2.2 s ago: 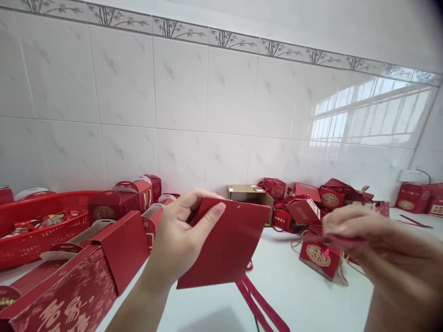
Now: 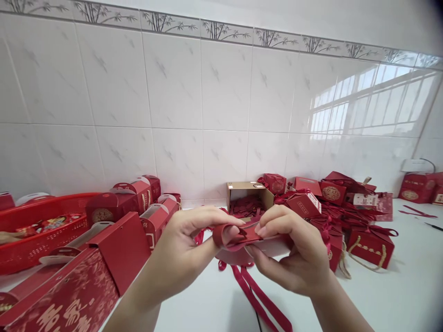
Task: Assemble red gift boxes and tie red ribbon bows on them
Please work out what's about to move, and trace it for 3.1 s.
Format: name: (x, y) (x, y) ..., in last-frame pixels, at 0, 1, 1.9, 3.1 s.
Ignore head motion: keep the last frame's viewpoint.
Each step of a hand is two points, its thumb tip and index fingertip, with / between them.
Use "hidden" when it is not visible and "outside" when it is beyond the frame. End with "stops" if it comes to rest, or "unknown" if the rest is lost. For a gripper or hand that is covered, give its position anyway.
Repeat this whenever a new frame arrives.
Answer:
flat red gift box: (260, 242) (257, 227) (244, 242) (297, 181)
red strap handle with flower-shaped end: (227, 234) (239, 252) (235, 228) hidden
left hand: (235, 229)/(250, 232) (241, 238)/(253, 242) (235, 230)/(237, 215) unknown
right hand: (255, 246)/(260, 240) (262, 240)/(259, 208) (255, 235)/(253, 234) (329, 181)/(354, 163)

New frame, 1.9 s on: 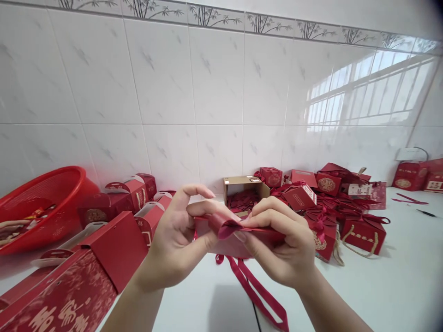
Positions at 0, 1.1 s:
flat red gift box: (235, 238) (290, 174)
right hand: (244, 232)/(241, 231) (321, 173)/(347, 155)

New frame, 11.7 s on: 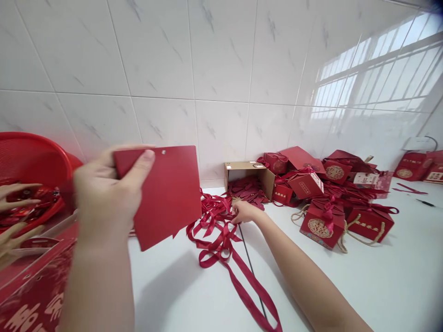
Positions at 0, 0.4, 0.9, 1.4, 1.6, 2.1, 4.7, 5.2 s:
flat red gift box: (165, 194) (202, 209) stops
red strap handle with flower-shaped end: hidden (251, 180) (231, 184) (197, 171) (197, 172) (191, 166) hidden hidden
left hand: (150, 152)/(140, 149) (203, 186)/(198, 185) (233, 188)/(233, 194) (194, 173)/(194, 180) (194, 173)/(194, 178) (192, 170)/(195, 167) unknown
right hand: (230, 215)/(231, 214) (254, 178)/(249, 176) (233, 191)/(237, 181) (256, 197)/(256, 196) (254, 202)/(254, 202) (238, 195)/(237, 192) (254, 188)/(255, 186) (250, 193)/(253, 191)

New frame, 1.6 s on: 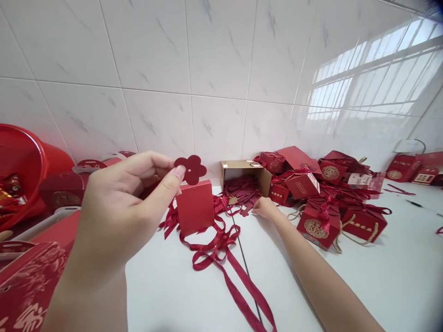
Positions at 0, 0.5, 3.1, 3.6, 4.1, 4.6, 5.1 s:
red strap handle with flower-shaped end: (189, 171) (183, 164) hidden hidden hidden (228, 189) (228, 222)
small gold fastener: hidden hidden hidden hidden hidden (245, 211) (262, 223)
left hand: (185, 171)/(186, 178) (185, 169)/(187, 165) unknown
right hand: (250, 202)/(250, 202) (234, 195)/(233, 192) (250, 187)/(252, 186) (246, 193)/(249, 190) (247, 178)/(248, 177) (245, 222)/(247, 214) (265, 230)/(260, 220)

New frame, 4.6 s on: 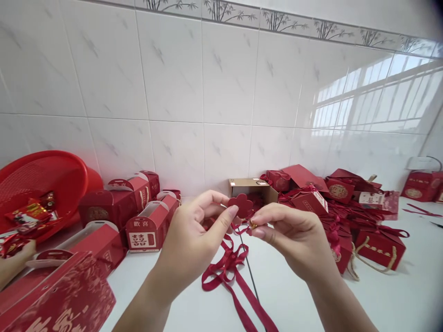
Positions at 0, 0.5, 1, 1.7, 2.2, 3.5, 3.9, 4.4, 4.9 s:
flat red gift box: (205, 224) (205, 224) (205, 224) (205, 224) (205, 224) (205, 224) (205, 224) (206, 225) (202, 194)
red strap handle with flower-shaped end: (239, 207) (241, 232) (247, 219) (250, 231) (244, 228) (263, 220) (250, 217) (243, 229) (304, 193)
small gold fastener: (253, 224) (266, 233) (265, 230) (274, 243) (277, 232) (268, 223) hidden hidden hidden
left hand: (239, 210)/(237, 210) (237, 231)/(263, 219) (254, 233)/(269, 226) (258, 239)/(273, 249) (253, 234)/(268, 219) (252, 241)/(273, 203) (226, 211)/(223, 175) (203, 210)/(201, 206) (189, 180)/(184, 174)
right hand: (254, 233)/(255, 226) (268, 238)/(264, 231) (265, 236)/(259, 227) (271, 254)/(277, 244) (270, 241)/(277, 234) (265, 229)/(274, 219) (265, 222)/(270, 219) (264, 231)/(269, 229) (332, 198)/(346, 190)

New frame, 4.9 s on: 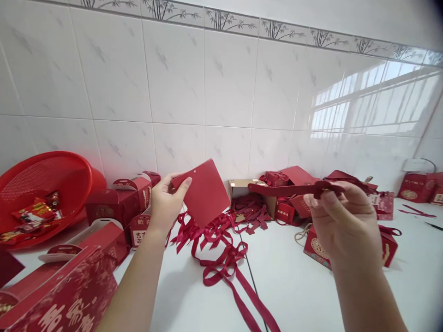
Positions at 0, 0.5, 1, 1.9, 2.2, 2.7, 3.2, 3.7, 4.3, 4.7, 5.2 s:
flat red gift box: (204, 193) (250, 237) (257, 241) (264, 239) (264, 238) (270, 244) (276, 227) (261, 232) (267, 226) (269, 227) (263, 225)
red strap handle with flower-shaped end: (298, 189) (257, 226) (255, 227) (264, 226) (264, 226) (270, 231) (264, 206) (223, 217) (237, 226) (237, 228) (245, 257)
left hand: (193, 179)/(187, 174) (247, 207)/(249, 208) (250, 216)/(258, 214) (252, 221)/(264, 214) (253, 226)/(265, 218) (257, 232)/(273, 226) (253, 230)/(245, 205) (216, 198)/(200, 180) (250, 220)/(262, 218) (252, 223)/(265, 220) (249, 247)/(267, 240)
right hand: (321, 193)/(333, 187) (261, 225)/(265, 221) (264, 222)/(267, 219) (273, 222)/(276, 224) (275, 224)/(276, 226) (280, 225)/(283, 230) (280, 202)/(292, 204) (261, 243)/(277, 248) (264, 238)/(277, 243) (267, 235)/(280, 237) (271, 244)/(285, 244)

